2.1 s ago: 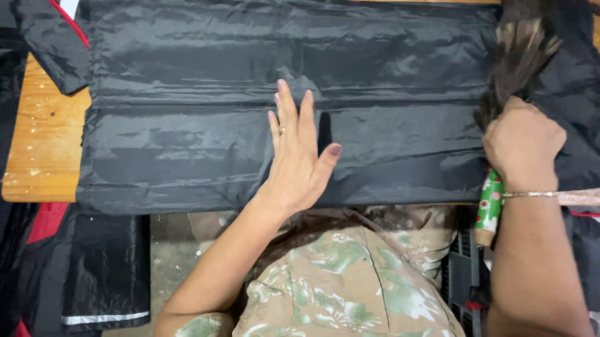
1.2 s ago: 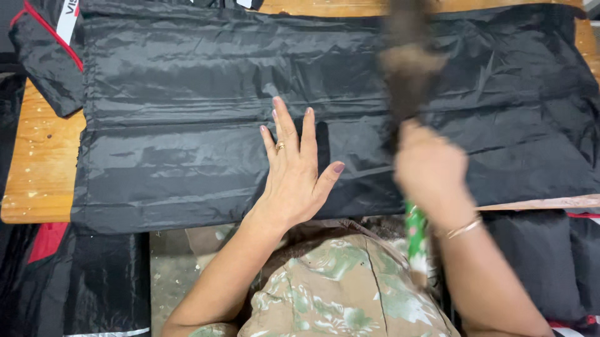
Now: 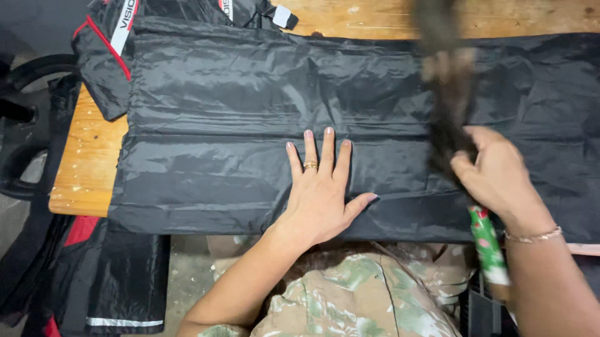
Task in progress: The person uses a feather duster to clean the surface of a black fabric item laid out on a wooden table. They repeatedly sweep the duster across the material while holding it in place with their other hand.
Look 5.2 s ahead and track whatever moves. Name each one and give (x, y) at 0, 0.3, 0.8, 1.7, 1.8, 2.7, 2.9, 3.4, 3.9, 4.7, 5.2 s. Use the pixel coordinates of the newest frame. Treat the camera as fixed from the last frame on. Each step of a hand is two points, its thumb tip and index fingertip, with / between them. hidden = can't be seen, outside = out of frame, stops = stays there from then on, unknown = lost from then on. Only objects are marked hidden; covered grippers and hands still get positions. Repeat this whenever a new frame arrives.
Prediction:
feather duster with green handle: (452, 117) (390, 101) (436, 77) (502, 117) (512, 110) (509, 128) (399, 166) (491, 133) (546, 146) (393, 157) (500, 120)
left hand: (374, 196)/(345, 142) (358, 187)/(331, 141) (343, 181)/(314, 140) (343, 181)/(314, 140) (342, 180)/(313, 140) (340, 181)/(311, 141) (340, 182)/(312, 152) (305, 160)/(277, 143) (287, 90)/(283, 63) (302, 65)/(296, 56) (292, 68)/(293, 63)
right hand: (462, 155)/(462, 141) (442, 160)/(428, 130) (496, 119)/(481, 108) (530, 168)/(524, 150) (534, 178)/(532, 157) (529, 183)/(526, 162) (461, 207)/(443, 184) (515, 194)/(506, 169) (564, 205)/(560, 187) (439, 198)/(428, 179) (517, 174)/(514, 151)

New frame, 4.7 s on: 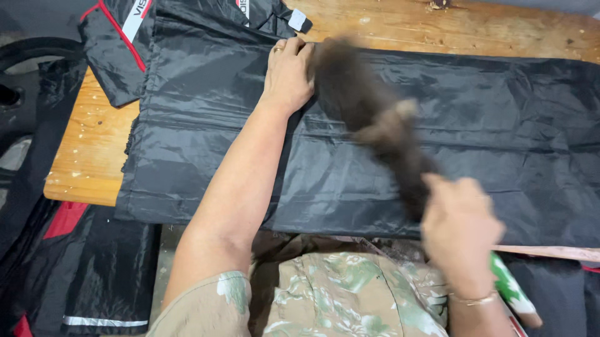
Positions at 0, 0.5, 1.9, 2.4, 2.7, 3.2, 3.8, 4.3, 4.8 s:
feather duster with green handle: (401, 157) (499, 129) (395, 197) (383, 184) (525, 147) (446, 129) (351, 123) (311, 144) (316, 160)
left hand: (317, 66)/(311, 57) (306, 68)/(307, 63) (318, 174)/(287, 129) (335, 167)/(304, 151) (338, 170)/(311, 131) (339, 172)/(322, 134) (340, 171)/(321, 139) (337, 170)/(327, 138) (332, 171)/(320, 163)
right hand: (444, 197)/(433, 179) (512, 179)/(510, 158) (450, 231)/(429, 207) (434, 221)/(414, 198) (543, 194)/(541, 179) (473, 174)/(463, 153) (398, 141)/(373, 124) (361, 148)/(336, 139) (374, 171)/(352, 155)

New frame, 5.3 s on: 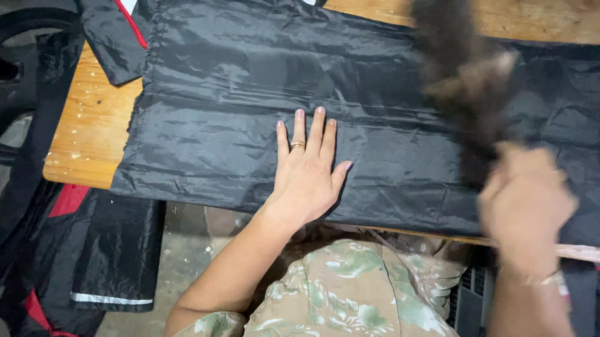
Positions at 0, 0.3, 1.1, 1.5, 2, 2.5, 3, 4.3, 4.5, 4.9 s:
feather duster with green handle: (478, 117) (434, 139) (572, 138) (362, 150) (589, 147) (449, 99) (474, 75) (450, 68) (485, 71) (517, 100)
left hand: (349, 163)/(331, 121) (351, 164)/(332, 121) (353, 165)/(335, 122) (347, 165)/(337, 144) (350, 164)/(331, 123) (372, 133)/(341, 87) (371, 132)/(340, 89) (367, 99)/(361, 102) (362, 82)/(359, 79) (379, 97)/(366, 68)
right hand: (498, 171)/(493, 153) (473, 190)/(462, 171) (573, 188)/(575, 164) (414, 196)/(394, 169) (577, 198)/(585, 172) (481, 146)/(470, 125) (515, 98)/(499, 72) (471, 98)/(476, 61) (510, 99)/(509, 75) (450, 91)/(438, 69)

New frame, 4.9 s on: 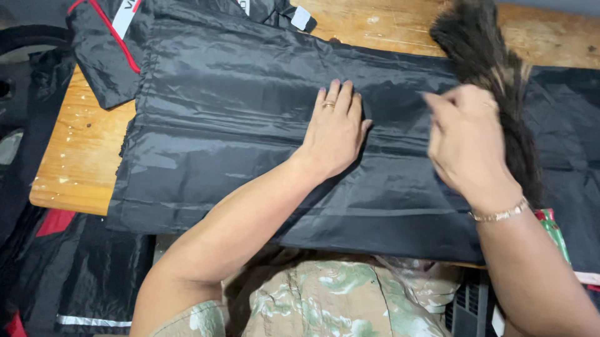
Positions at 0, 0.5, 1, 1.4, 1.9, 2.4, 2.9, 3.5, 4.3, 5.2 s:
plain black fabric garment: (373, 145) (365, 146) (363, 149) (364, 148) (375, 152) (379, 153) (375, 152) (378, 153) (382, 153) (384, 155)
left hand: (370, 122)/(357, 93) (375, 126)/(363, 95) (375, 129)/(365, 96) (367, 129)/(365, 97) (364, 137)/(354, 107) (371, 112)/(378, 78) (371, 104)/(365, 73) (301, 88)/(267, 59) (367, 98)/(349, 66) (415, 108)/(396, 78)
right hand: (439, 119)/(427, 97) (372, 79)/(368, 59) (380, 73)/(378, 51) (369, 111)/(377, 82) (374, 113)/(393, 92) (380, 118)/(386, 84) (379, 117)/(385, 81) (379, 116)/(387, 79) (380, 116)/(389, 79) (384, 128)/(386, 82)

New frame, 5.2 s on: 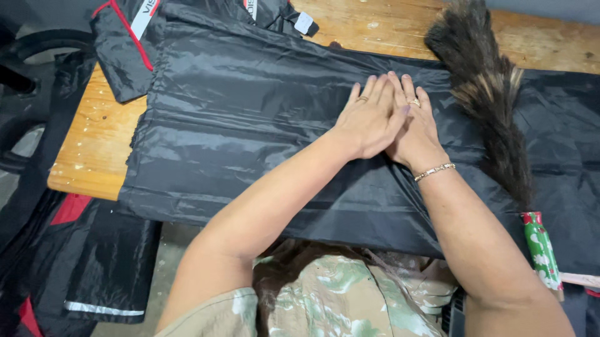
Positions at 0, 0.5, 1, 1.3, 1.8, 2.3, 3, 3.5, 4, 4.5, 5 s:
feather duster with green handle: (500, 129) (500, 129) (500, 129) (500, 129) (500, 129) (500, 129) (500, 129) (500, 129) (500, 129) (500, 129) (470, 129)
plain black fabric garment: (377, 152) (377, 153) (377, 153) (376, 151) (375, 152) (369, 151) (365, 149) (365, 148) (366, 147) (363, 146) (361, 146)
left hand: (406, 107)/(390, 80) (328, 89)/(300, 61) (372, 107)/(346, 75) (398, 109)/(370, 82) (340, 103)/(302, 71) (350, 125)/(336, 92) (352, 126)/(338, 93) (355, 125)/(340, 92) (365, 162)/(360, 118) (358, 184)/(348, 147) (330, 159)/(310, 123)
right hand: (379, 127)/(381, 83) (374, 115)/(385, 81) (377, 119)/(383, 81) (376, 116)/(384, 81) (374, 115)/(385, 81) (367, 118)/(389, 86) (427, 163)/(451, 127) (343, 214)/(350, 168) (376, 195)/(397, 156) (426, 194)/(440, 170) (476, 173)/(477, 143)

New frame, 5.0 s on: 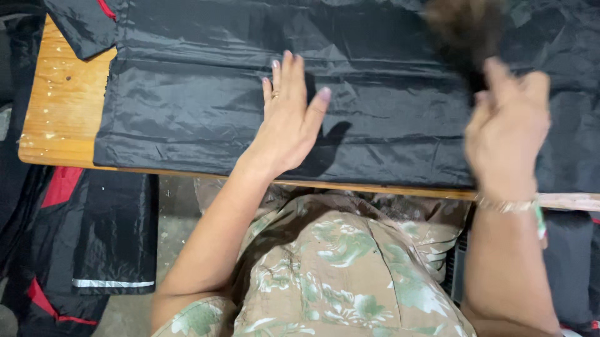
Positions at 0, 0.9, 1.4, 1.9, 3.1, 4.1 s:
feather duster with green handle: (476, 51) (498, 83) (469, 76) (339, 96) (428, 64) (463, 58)
left hand: (323, 93)/(297, 58) (353, 121)/(323, 69) (356, 123)/(312, 61) (357, 128)/(326, 76) (350, 29)/(339, 11) (370, 27)/outside
right hand: (485, 96)/(487, 61) (498, 126)/(492, 120) (481, 121)/(474, 110) (390, 141)/(380, 125) (459, 106)/(457, 105) (481, 96)/(467, 61)

